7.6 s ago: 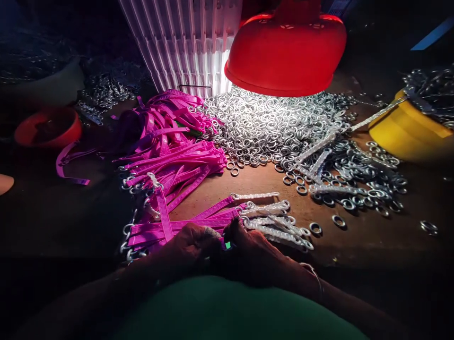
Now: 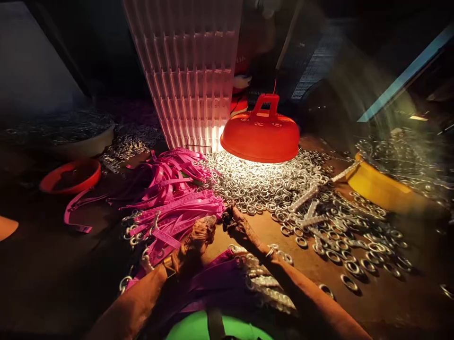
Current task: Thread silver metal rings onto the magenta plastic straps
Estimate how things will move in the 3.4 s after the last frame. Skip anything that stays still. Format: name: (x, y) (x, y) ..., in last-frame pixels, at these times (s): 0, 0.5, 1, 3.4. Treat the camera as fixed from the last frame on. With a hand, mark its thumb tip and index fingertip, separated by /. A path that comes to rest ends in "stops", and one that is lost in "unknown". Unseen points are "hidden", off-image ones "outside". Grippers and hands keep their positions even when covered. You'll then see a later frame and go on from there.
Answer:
magenta strap with metal clasp: (190, 244) (188, 250) (186, 258) (199, 283)
white braided strip with silver ring: (228, 219) (231, 228) (230, 235) (252, 264)
right hand: (226, 219)/(221, 215) (227, 226)/(217, 225) (226, 240)/(221, 237) (242, 276)/(242, 267)

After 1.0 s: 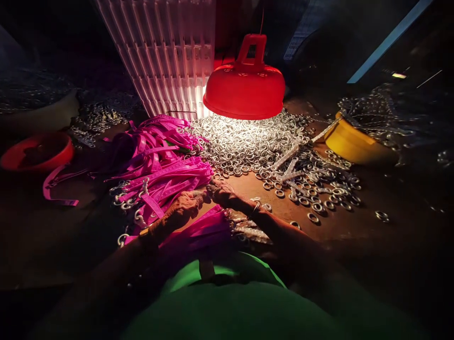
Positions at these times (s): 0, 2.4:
magenta strap with metal clasp: (177, 213) (193, 233)
white braided strip with silver ring: (217, 192) (237, 212)
right hand: (214, 196)/(209, 194) (228, 222)/(229, 216)

